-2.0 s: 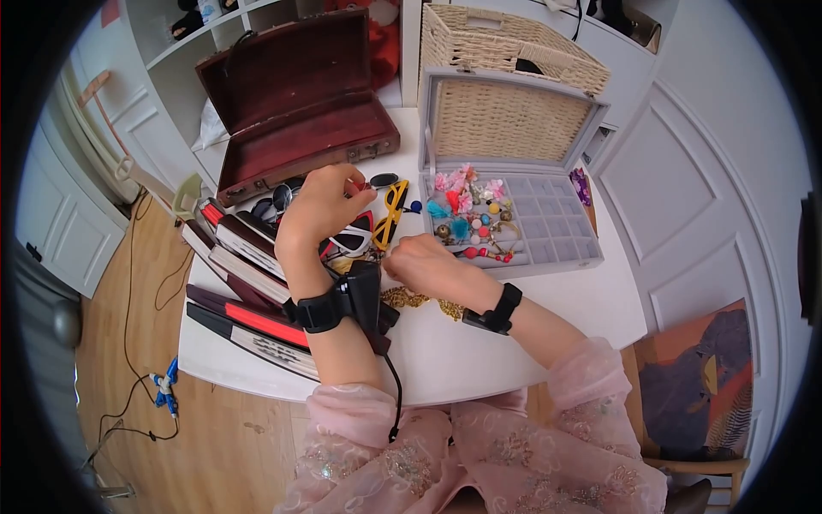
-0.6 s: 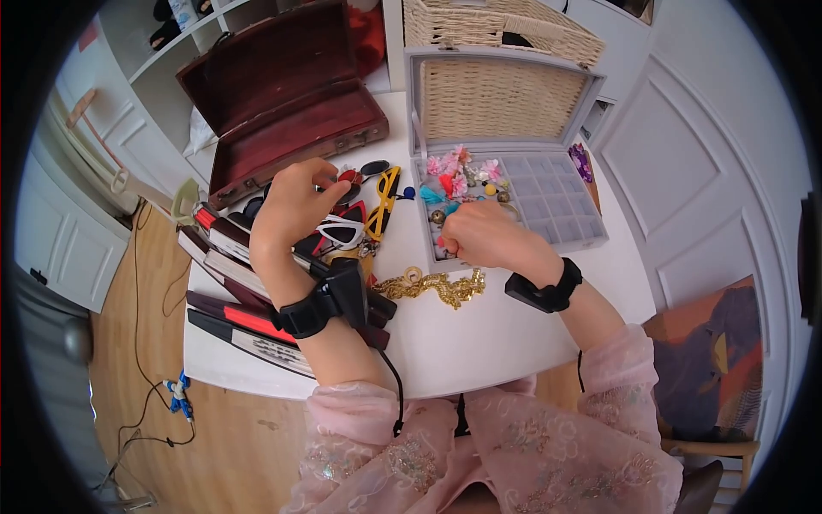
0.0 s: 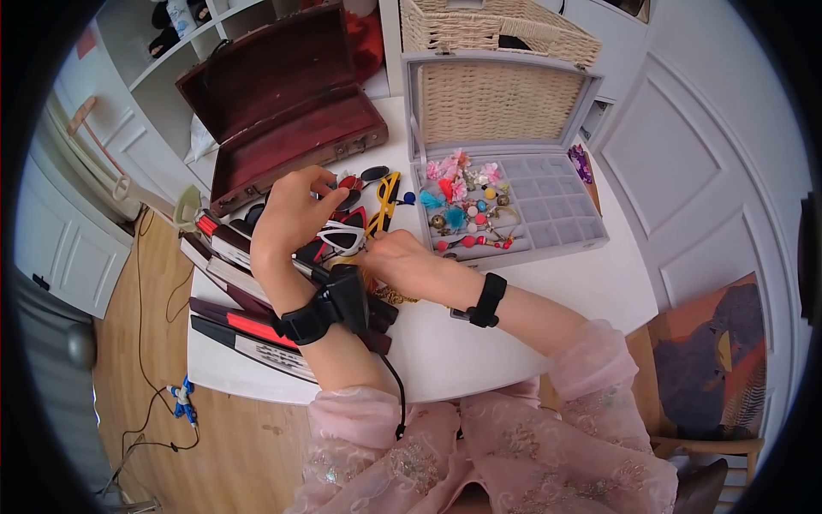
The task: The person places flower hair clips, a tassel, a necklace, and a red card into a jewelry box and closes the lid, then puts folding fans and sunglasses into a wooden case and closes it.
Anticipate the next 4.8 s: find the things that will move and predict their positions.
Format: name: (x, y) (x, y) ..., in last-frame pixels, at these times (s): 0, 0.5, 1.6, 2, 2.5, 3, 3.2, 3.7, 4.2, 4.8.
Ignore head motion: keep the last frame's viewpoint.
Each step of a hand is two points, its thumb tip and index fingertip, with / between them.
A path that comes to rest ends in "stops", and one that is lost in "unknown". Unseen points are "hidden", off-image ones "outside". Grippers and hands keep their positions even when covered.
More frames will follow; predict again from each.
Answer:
yellow tassel: (349, 261) (351, 261) (471, 249) (470, 256) (466, 252) (462, 240) (456, 250) (478, 261) (482, 256) (475, 253)
right hand: (383, 274)/(375, 266) (375, 272)/(372, 268) (478, 230)/(485, 224) (493, 253)/(493, 232) (494, 242)/(497, 233) (469, 221)/(478, 207) (471, 239)/(478, 225) (496, 256)/(499, 241) (507, 262)/(501, 239) (491, 252)/(494, 243)

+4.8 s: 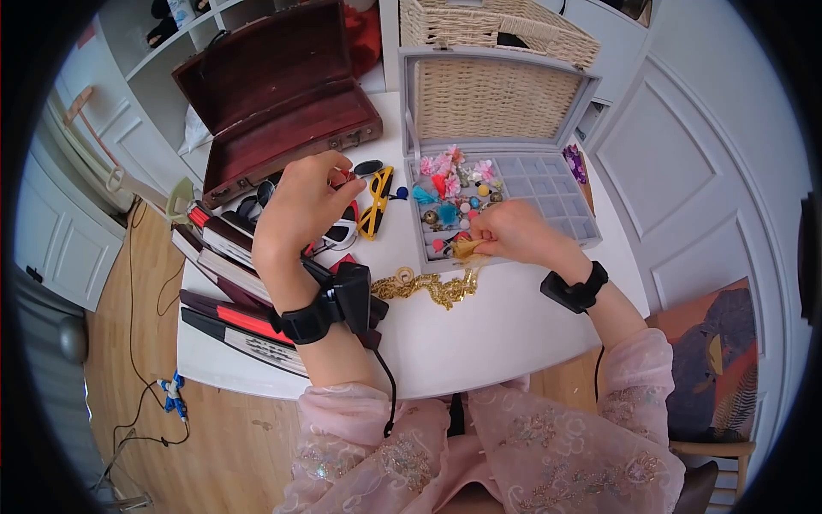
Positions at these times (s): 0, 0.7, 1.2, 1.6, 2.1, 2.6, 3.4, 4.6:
yellow tassel: (467, 249) (469, 251) (465, 252) (471, 247) (471, 246) (510, 185) (498, 169) (499, 167)
right hand: (483, 249)/(487, 240) (489, 256)/(484, 242) (475, 247)/(477, 244) (487, 247)/(481, 238) (502, 252)/(503, 238) (529, 173)/(535, 165) (520, 170)/(512, 162) (416, 276)/(408, 275)

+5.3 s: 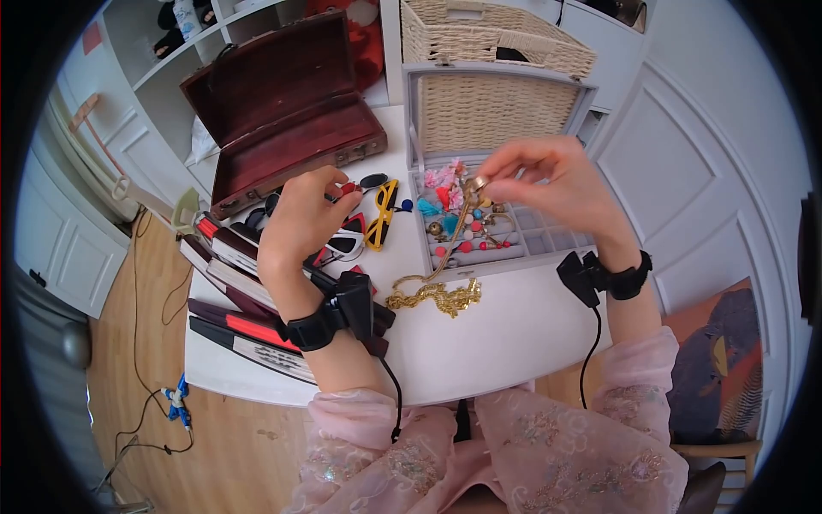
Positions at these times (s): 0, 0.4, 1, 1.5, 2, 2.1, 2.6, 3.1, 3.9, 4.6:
thin gold necklace with ring pendant: (456, 235) (510, 198) (584, 152) (569, 142) (555, 164) (553, 168) (536, 203) (528, 219) stops
right hand: (492, 193)/(481, 181) (570, 123)/(564, 113) (620, 72)/(613, 63) (606, 65)/(600, 58) (583, 105)/(579, 100) (580, 114)/(577, 109) (552, 174)/(550, 170) (534, 208)/(536, 206) (472, 288)/(472, 286) (479, 288)/(482, 286)

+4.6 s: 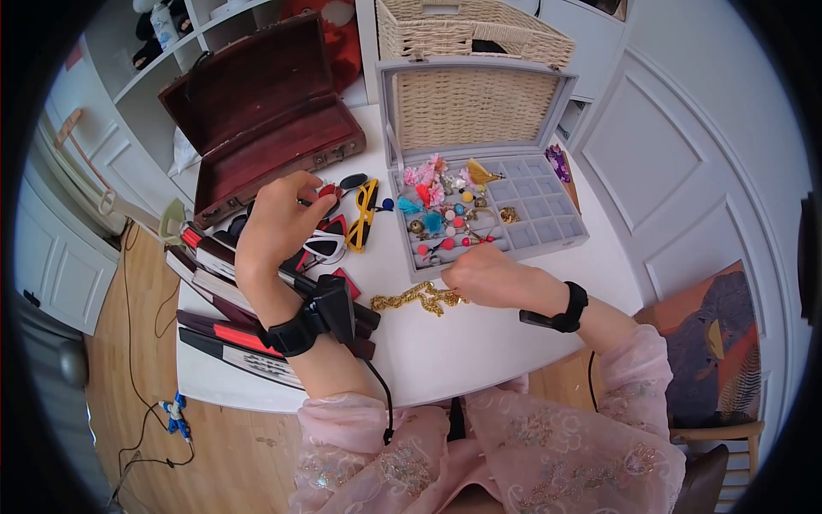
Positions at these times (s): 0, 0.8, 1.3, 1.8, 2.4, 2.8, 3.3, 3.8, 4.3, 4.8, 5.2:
thick gold chain necklace: (424, 297) (484, 237) (552, 166) (536, 133) (518, 156) (506, 181) (502, 187) stops
left hand: (330, 199)/(317, 185) (329, 199)/(316, 185) (326, 199)/(316, 185) (326, 201)/(315, 188) (324, 200)/(313, 186) (325, 200)/(314, 186) (327, 200)/(316, 187) (327, 200)/(317, 188) (327, 201)/(316, 187) (331, 200)/(320, 189) (349, 203)/(334, 191)
right hand: (464, 285)/(466, 283) (528, 182)/(527, 173) (594, 87)/(589, 79) (580, 65)/(579, 62) (544, 107)/(544, 104) (523, 147)/(525, 146) (514, 169)/(517, 169) (507, 183)/(509, 184) (510, 169)/(514, 171) (526, 145)/(523, 142) (527, 159)/(525, 157)

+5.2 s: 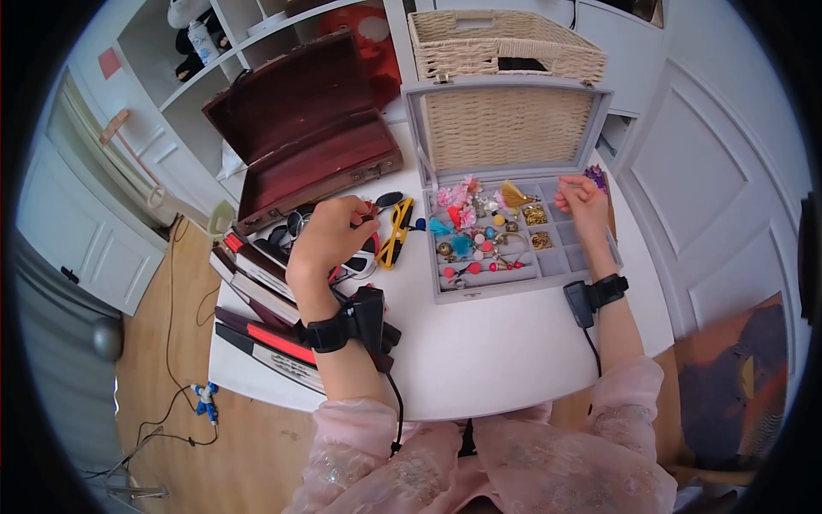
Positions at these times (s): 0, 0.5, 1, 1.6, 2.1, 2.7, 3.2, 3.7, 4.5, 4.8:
left hand: (374, 225)/(362, 211) (399, 245)/(389, 232) (398, 247)/(394, 235) (371, 230)/(365, 219) (324, 237)/(313, 230) (322, 236)/(311, 229) (320, 235)/(309, 228) (314, 235)/(304, 226) (317, 233)/(308, 223) (318, 232)/(310, 222)
right hand: (561, 182)/(560, 179) (570, 188)/(569, 186) (567, 191)/(566, 188) (563, 193)/(562, 190) (561, 194)/(559, 192) (557, 195)/(556, 192) (456, 276)/(449, 264) (388, 316)/(354, 291) (393, 319)/(384, 289) (393, 307)/(387, 284)

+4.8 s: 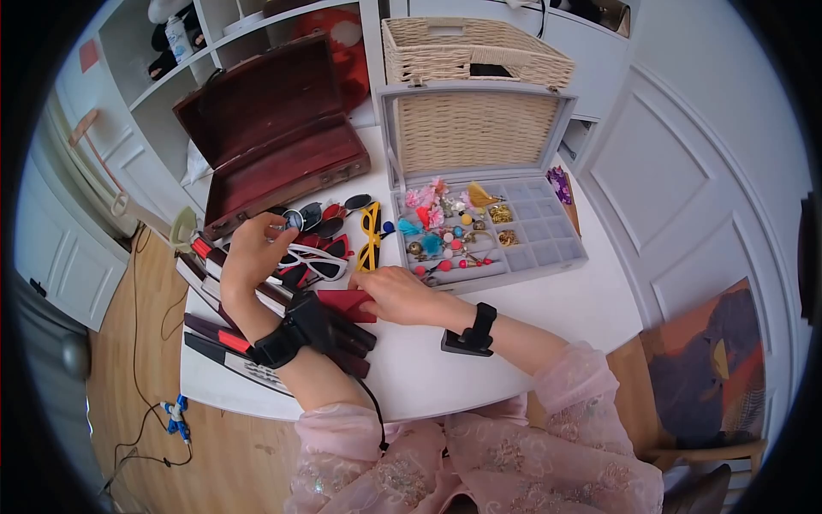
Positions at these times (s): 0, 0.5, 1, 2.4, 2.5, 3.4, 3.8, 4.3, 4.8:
red card: (348, 305) (453, 187) (529, 194) (528, 207) stops
right hand: (367, 307)/(360, 284) (472, 201)/(467, 184) (539, 199)/(541, 185) unknown

